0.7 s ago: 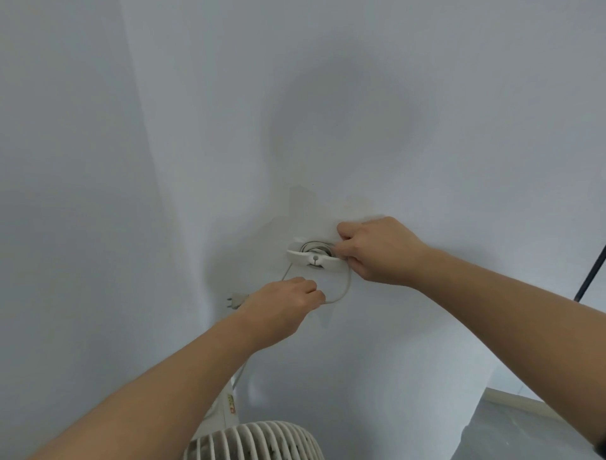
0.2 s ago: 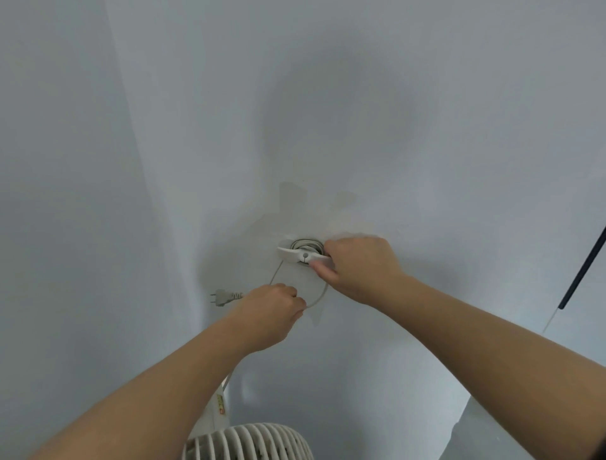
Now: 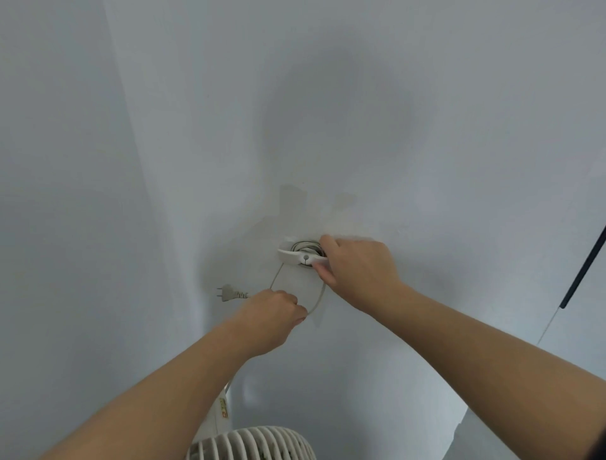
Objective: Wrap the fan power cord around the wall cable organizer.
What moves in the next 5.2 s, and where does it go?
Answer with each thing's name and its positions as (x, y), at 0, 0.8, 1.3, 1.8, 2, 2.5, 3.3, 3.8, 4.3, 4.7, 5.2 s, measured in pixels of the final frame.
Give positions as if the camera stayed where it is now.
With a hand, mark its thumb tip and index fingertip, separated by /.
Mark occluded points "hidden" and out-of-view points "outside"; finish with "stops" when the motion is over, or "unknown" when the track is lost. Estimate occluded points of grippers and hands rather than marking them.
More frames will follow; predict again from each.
white fan power cord with plug: (319, 298) (293, 291) (279, 276) (275, 265) (274, 252) (279, 237) (284, 234) (304, 250) (311, 246) stops
left hand: (300, 308)/(299, 309) (268, 298)/(265, 304) (255, 274)/(252, 292) (247, 250)/(238, 275) (250, 233)/(243, 253) (265, 208)/(268, 224) (268, 234)/(273, 249) (287, 274)/(279, 271) (320, 288)/(308, 287) (338, 290)/(333, 295) (345, 297)/(344, 306)
right hand: (319, 263)/(336, 258) (309, 262)/(318, 261) (307, 253)/(314, 256) (303, 238)/(307, 241) (305, 237)/(308, 241) (294, 233)/(305, 236) (303, 226)/(305, 219) (331, 251)/(322, 244) (357, 244)/(342, 249) (365, 246)/(345, 250) (366, 250)/(340, 244)

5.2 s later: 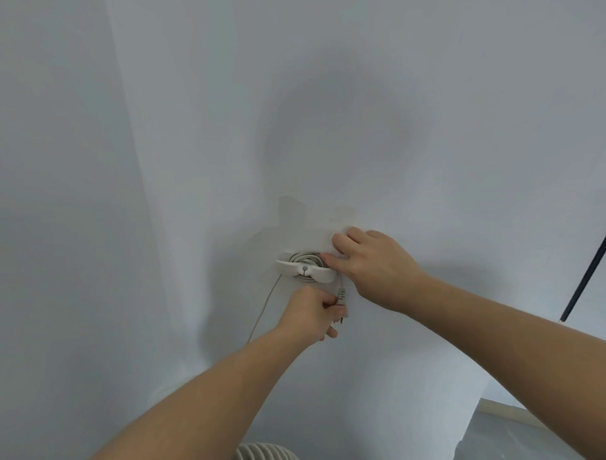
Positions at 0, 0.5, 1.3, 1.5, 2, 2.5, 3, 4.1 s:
white fan power cord with plug: (307, 259) (306, 259) (307, 261) (307, 260) (305, 260) (304, 260) (292, 281) (297, 260)
left hand: (342, 309)/(342, 319) (333, 306)/(329, 320) (310, 307)/(302, 320) (295, 304)/(288, 312) (284, 285)/(275, 282) (282, 282)/(275, 275) (275, 283)/(277, 277) (260, 273)/(253, 267)
right hand: (363, 263)/(337, 256) (358, 266)/(334, 257) (350, 275)/(342, 275) (349, 273)/(338, 268) (341, 276)/(335, 269) (333, 275)/(329, 264) (309, 278)/(288, 264) (316, 278)/(289, 268)

